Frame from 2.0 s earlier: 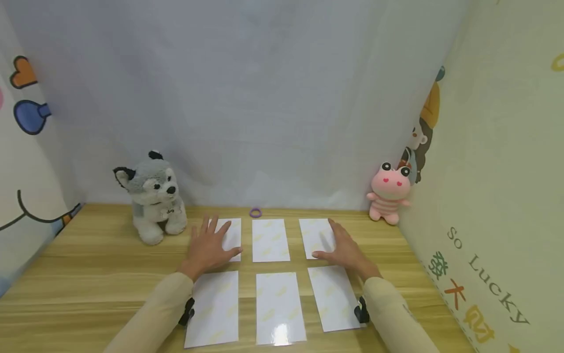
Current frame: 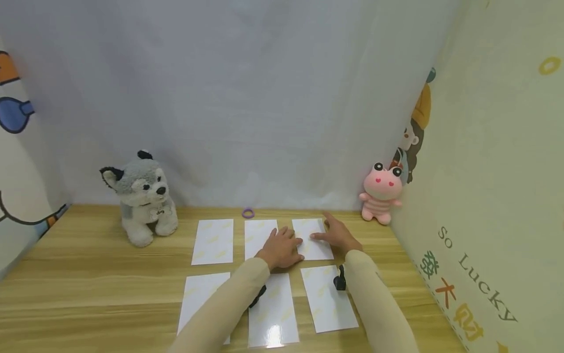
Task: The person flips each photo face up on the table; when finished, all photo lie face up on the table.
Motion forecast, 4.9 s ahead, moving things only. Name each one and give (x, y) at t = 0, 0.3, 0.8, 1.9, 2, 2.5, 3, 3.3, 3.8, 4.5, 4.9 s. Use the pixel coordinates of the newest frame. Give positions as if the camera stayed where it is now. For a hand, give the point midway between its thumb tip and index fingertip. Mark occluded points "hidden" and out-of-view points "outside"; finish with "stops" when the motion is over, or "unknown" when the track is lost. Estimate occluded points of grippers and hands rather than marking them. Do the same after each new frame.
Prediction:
potted plant photo: (312, 239) (312, 239) (312, 239) (313, 235) (313, 234) (315, 229) (311, 220) (310, 221) (309, 222) (304, 231) (303, 231)
left hand: (299, 245) (298, 246) (297, 246) (298, 247) (298, 248) (304, 241) (309, 236) (309, 232) (308, 225) (300, 221) (296, 219)
right hand: (312, 221) (310, 218) (312, 210) (309, 210) (310, 211) (314, 203) (315, 197) (314, 198) (313, 197) (310, 198) (308, 201)

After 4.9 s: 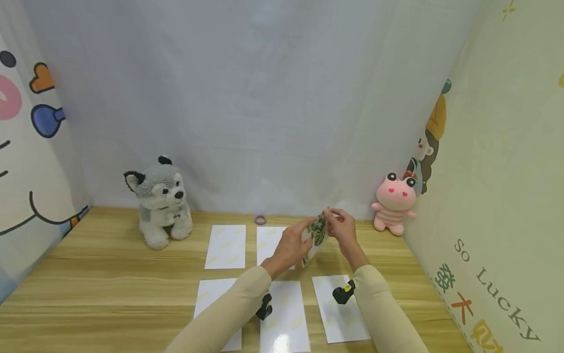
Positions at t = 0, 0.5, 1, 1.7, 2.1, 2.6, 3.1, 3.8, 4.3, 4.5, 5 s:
left hand: (308, 226) (305, 219) (302, 222) (303, 213) (302, 226) (301, 225) (301, 225) (300, 232) (304, 236) (304, 238) (304, 242)
right hand: (320, 208) (323, 216) (317, 221) (318, 224) (316, 226) (320, 228) (322, 240) stops

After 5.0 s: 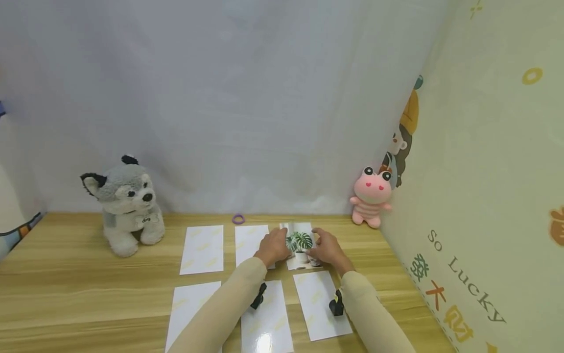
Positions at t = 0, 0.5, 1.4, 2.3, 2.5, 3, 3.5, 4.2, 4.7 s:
woman portrait photo: (253, 245) (253, 245) (253, 245) (255, 246) (255, 246) (256, 242) (260, 231) (262, 221) (258, 229)
left hand: (285, 240) (274, 232) (246, 257) (245, 259) (245, 259) (247, 252) (260, 242) (257, 228) (255, 223)
right hand: (305, 238) (303, 227) (267, 225) (260, 215) (258, 221) (259, 215) (267, 206) (268, 201) (265, 201)

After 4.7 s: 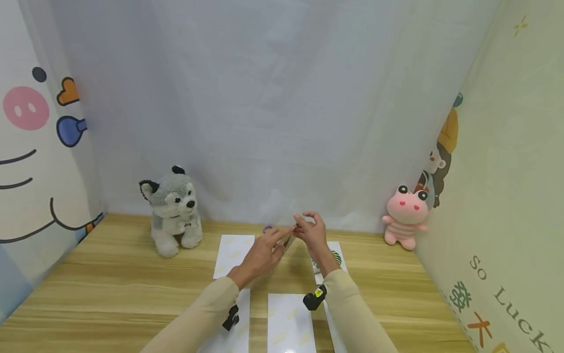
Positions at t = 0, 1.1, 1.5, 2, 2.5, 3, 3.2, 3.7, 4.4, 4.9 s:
woman portrait photo: (287, 239) (288, 238) (287, 237) (292, 240) (289, 255) (287, 251) (287, 250) (287, 254) (284, 261) (285, 263)
left hand: (285, 233) (281, 224) (280, 225) (277, 222) (281, 230) (278, 230) (277, 230) (277, 234) (274, 242) (275, 246)
right hand: (294, 212) (297, 229) (296, 231) (300, 228) (295, 229) (298, 232) (297, 241) (297, 249) (293, 254) (293, 256)

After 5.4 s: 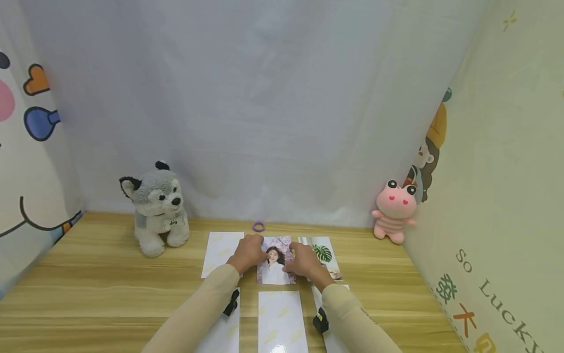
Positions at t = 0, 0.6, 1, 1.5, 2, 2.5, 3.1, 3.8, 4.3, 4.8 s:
dark forest photo: (223, 254) (223, 254) (223, 254) (223, 254) (223, 254) (223, 254) (226, 252) (227, 250) (235, 239) (239, 232)
left hand: (264, 249) (246, 239) (225, 251) (219, 261) (218, 262) unknown
right hand: (283, 254) (278, 239) (265, 234) (249, 233) (239, 231) (235, 227) (236, 225) (237, 221) (246, 212) (252, 210)

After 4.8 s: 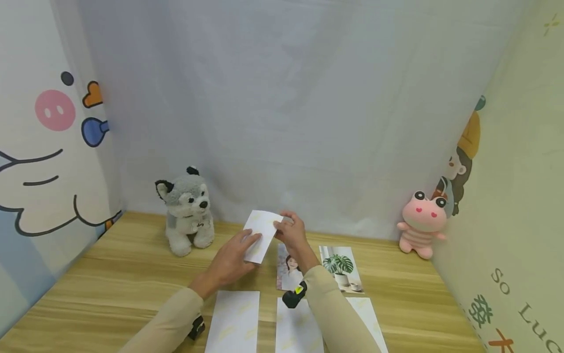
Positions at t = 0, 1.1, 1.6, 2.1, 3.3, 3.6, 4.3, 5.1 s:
dark forest photo: (260, 235) (263, 237) (262, 242) (261, 232) (261, 247) (260, 251) (257, 249) (253, 253)
left hand: (258, 246) (262, 239) (259, 231) (253, 220) (246, 212) (252, 219) (249, 220) (245, 227)
right hand: (273, 215) (275, 215) (274, 214) (274, 222) (274, 226) (272, 226) (271, 232) (265, 249)

